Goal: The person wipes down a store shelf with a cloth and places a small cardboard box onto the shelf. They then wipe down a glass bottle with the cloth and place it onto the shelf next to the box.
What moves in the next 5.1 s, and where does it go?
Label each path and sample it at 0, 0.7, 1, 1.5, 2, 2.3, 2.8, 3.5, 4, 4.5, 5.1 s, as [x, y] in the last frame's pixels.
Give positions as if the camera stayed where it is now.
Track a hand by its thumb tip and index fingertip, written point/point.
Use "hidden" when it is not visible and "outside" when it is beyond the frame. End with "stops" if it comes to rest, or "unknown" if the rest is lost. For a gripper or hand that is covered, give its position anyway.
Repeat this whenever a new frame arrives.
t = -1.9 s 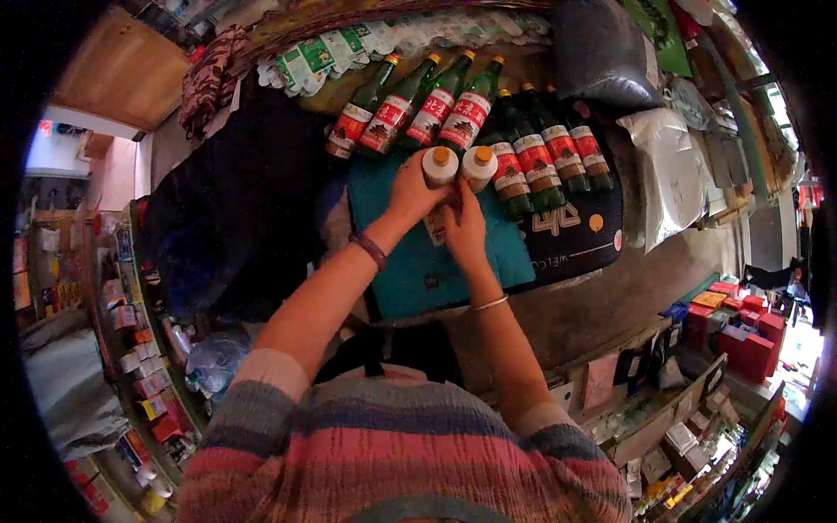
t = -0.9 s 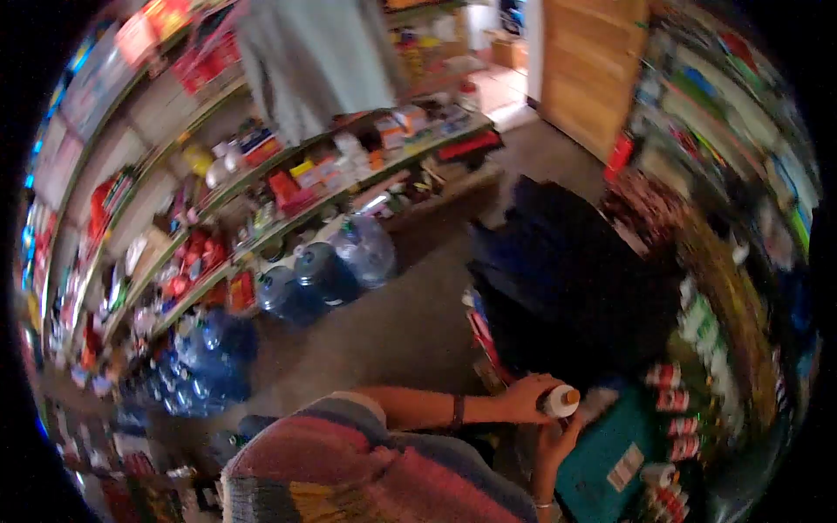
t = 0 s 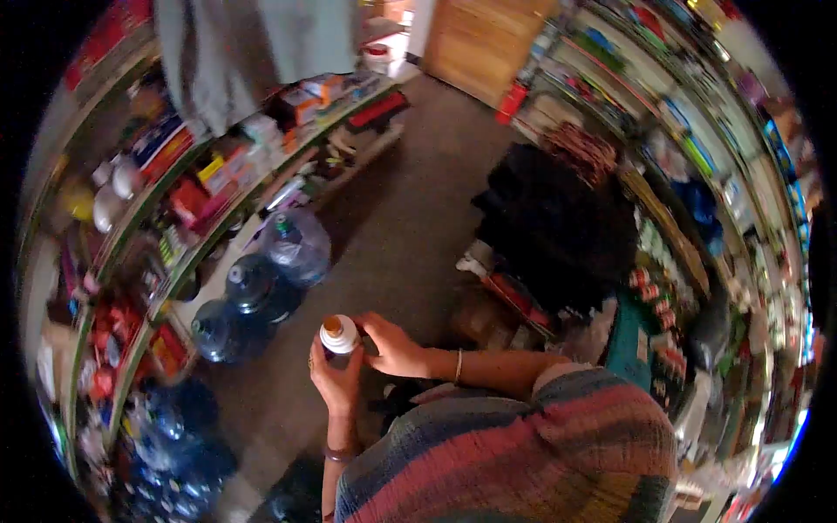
small white bottle with orange cap: [339, 336] [617, 315] [658, 314] [665, 332] stops
green glass bottle with red label: [641, 278] [641, 278] [641, 278] [645, 277] [637, 275] [648, 271] [595, 261] [538, 229] [586, 201] [596, 258] [623, 192]
dark blue cloth: hidden hidden hidden hidden hidden hidden hidden [660, 190] [619, 236] [657, 243] [632, 218]
left hand: [359, 347]/[327, 327] [598, 331]/[605, 302] [636, 313]/[644, 292] [641, 288]/[646, 266] [633, 287]/[633, 265] [644, 287]/[643, 274] [606, 286]/[590, 256] [558, 258]/[539, 230] [590, 261]/[597, 240] [604, 284]/[597, 263] [625, 254]/[619, 214]
right hand: [365, 351]/[355, 322] [591, 324]/[609, 314] [643, 319]/[656, 316] [649, 336]/[660, 340] [647, 330]/[659, 336] [645, 335]/[658, 338] [602, 253]/[606, 246] [673, 183]/[663, 167] [633, 226]/[629, 193] [685, 229]/[667, 187] [632, 224]/[647, 191]

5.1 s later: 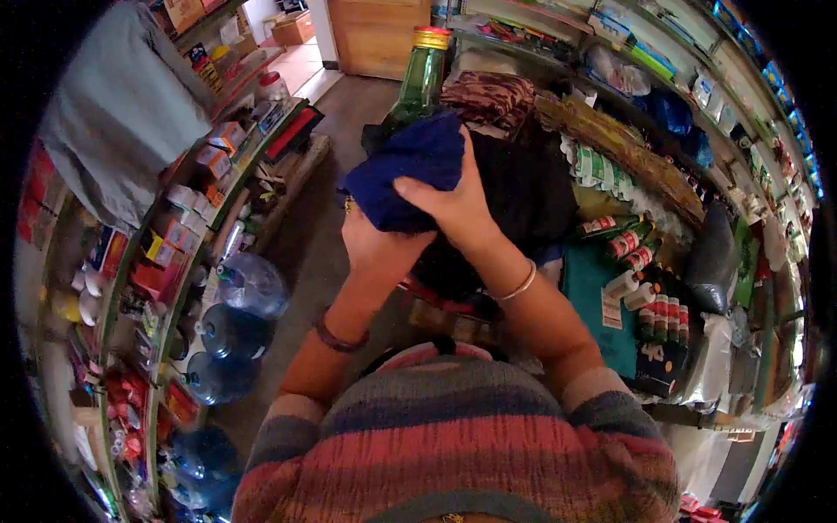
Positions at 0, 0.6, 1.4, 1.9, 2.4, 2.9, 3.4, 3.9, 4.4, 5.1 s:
green glass bottle with red label: [411, 137] [467, 94] [402, 117] [393, 151] [401, 212] [373, 197] [346, 231] [174, 378] [86, 408] hidden
dark blue cloth: [403, 173] [428, 173] [456, 190] [523, 170] [443, 117] [459, 163] hidden hidden hidden hidden
left hand: [432, 224]/[392, 175] [442, 223]/[394, 164] [423, 132]/[400, 102] [416, 177]/[384, 130] [417, 232]/[417, 195] [373, 191]/[379, 172] [365, 231]/[334, 205] [201, 384]/[165, 366] [108, 415]/[91, 414] unknown
right hand: [390, 186]/[434, 118] [432, 185]/[460, 118] [445, 219]/[466, 138] [512, 184]/[517, 155] [399, 119]/[430, 99] [439, 165]/[456, 154] [389, 265]/[372, 214] [230, 409]/[204, 376] [116, 419]/[95, 395] unknown

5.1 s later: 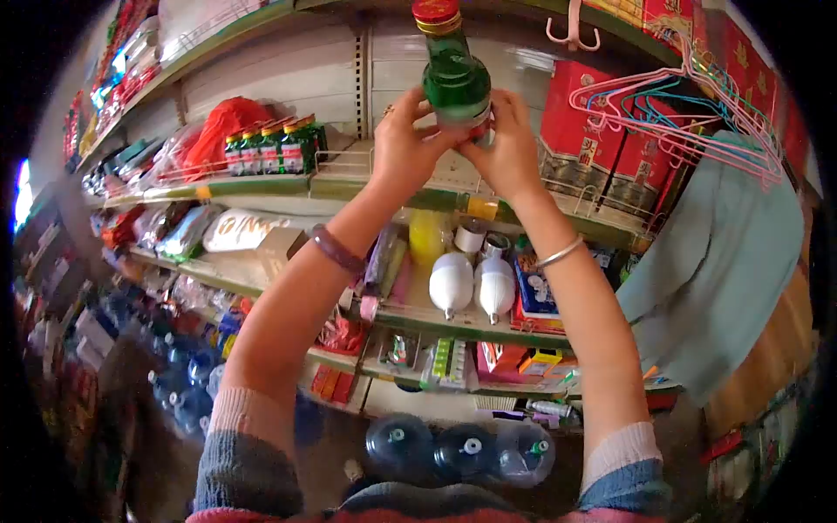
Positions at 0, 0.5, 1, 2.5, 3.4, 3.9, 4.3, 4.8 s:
green glass bottle with red label: [456, 85] [484, 85] [507, 108] stops
left hand: [464, 133]/[437, 91] [481, 102]/[466, 80] [506, 114]/[494, 113] [459, 118]/[473, 95] [477, 492]/[503, 484] [452, 208]/[458, 174] [473, 90]/[470, 98] [461, 98]/[457, 112]
right hand: [458, 138]/[484, 93] [472, 115]/[490, 100] [490, 129]/[508, 122] [476, 139]/[476, 127] [464, 522]/[472, 515] [484, 291]/[490, 271] [495, 120]/[517, 111] [489, 125]/[497, 123]

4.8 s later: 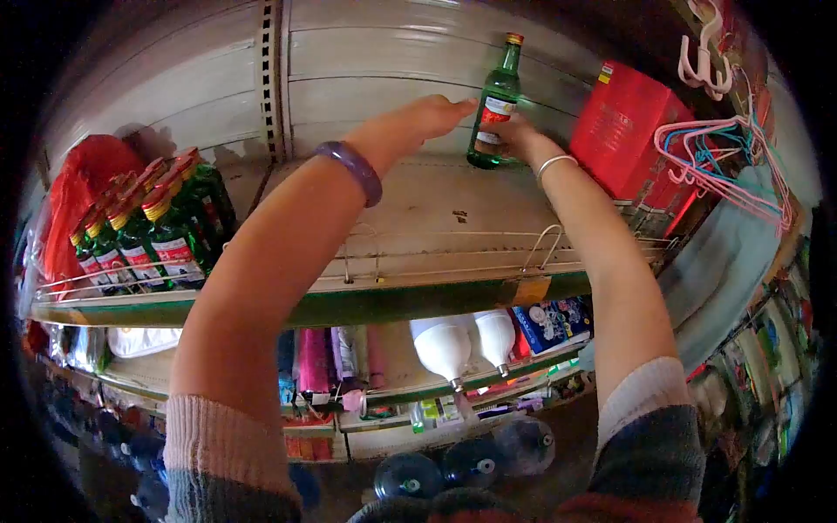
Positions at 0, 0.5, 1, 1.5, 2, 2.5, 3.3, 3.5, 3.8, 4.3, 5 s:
green glass bottle with red label: [496, 109] [420, 102] [407, 99] stops
small brown cardboard box: [214, 361] [214, 361] [214, 361] [214, 361] [206, 355] [201, 358] [252, 493] outside [659, 214] [582, 126] [556, 174]
left hand: [482, 101]/[448, 115] [454, 78]/[437, 100] [455, 96]/[426, 83] [297, 420]/[290, 408] [208, 388]/[171, 355] [206, 392]/[173, 358] outside/[191, 510] outside [504, 354]/[423, 73] [575, 147]/[550, 51] [563, 171]/[523, 105]
right hand: [477, 128]/[483, 123] [404, 118]/[412, 117] [403, 117]/[414, 107] [353, 420]/[335, 396] [227, 392]/[233, 363] [219, 388]/[221, 376] outside/[322, 474] outside/[512, 516] [687, 368]/[728, 236] [624, 152]/[615, 134] [590, 166]/[595, 161]

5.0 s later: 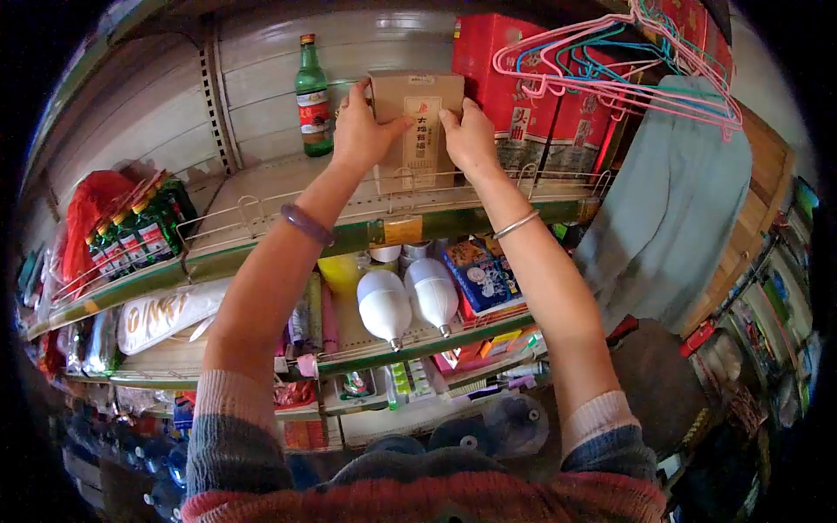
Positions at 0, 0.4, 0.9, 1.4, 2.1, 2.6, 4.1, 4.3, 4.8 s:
left hand: [409, 122]/[364, 83] [408, 140]/[372, 107] [414, 140]/[399, 133] [424, 149]/[399, 129] [386, 329]/[385, 287] [387, 470]/[399, 456] unknown
right hand: [440, 111]/[454, 107] [469, 152]/[488, 122] [489, 176]/[495, 166] [486, 178]/[494, 164] [439, 319]/[435, 293] [463, 515]/[479, 502] unknown

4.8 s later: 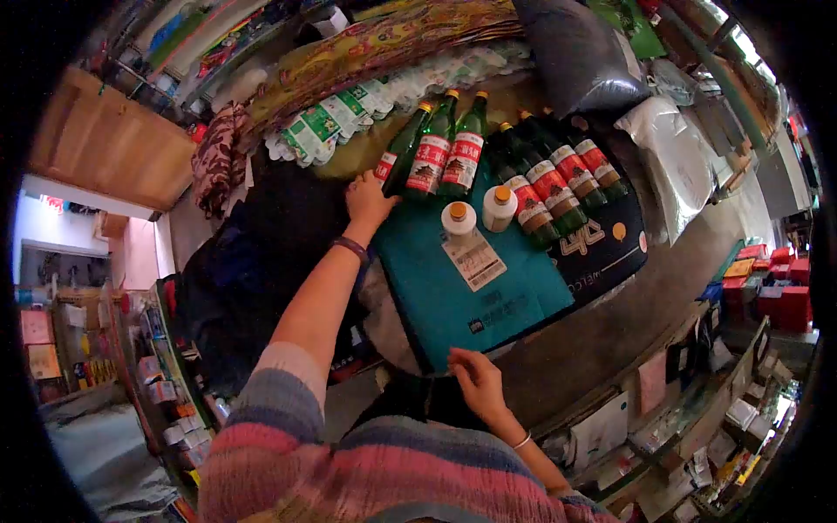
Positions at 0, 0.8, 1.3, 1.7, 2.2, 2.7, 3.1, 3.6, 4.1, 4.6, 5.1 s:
green glass bottle with red label: [396, 154] [186, 318] [159, 357] [161, 371] [156, 425] [176, 351] [187, 382] [212, 399] [144, 353] [134, 361] [229, 386]
dark blue cloth: hidden hidden [136, 338] [127, 343] [122, 364] [151, 400] [118, 427] [144, 393] [167, 411] [190, 397] [288, 336]
left hand: [395, 198]/[372, 177] [224, 374]/[208, 343] [198, 388]/[181, 373] [204, 400]/[173, 379] [181, 455]/[200, 431] [234, 397]/[199, 379] [231, 421]/[200, 389] [245, 438]/[228, 401] [215, 408]/[168, 377] [235, 428]/[156, 383] [166, 359]/[156, 328]
right hand: [458, 366]/[455, 351] [233, 290]/[221, 277] [124, 333]/[126, 313] [138, 379]/[129, 330] [130, 365]/[122, 369] [184, 421]/[150, 414] [121, 453]/[81, 396] [136, 406]/[100, 351] [173, 426]/[145, 373] [189, 413]/[166, 344] [277, 370]/[271, 346]

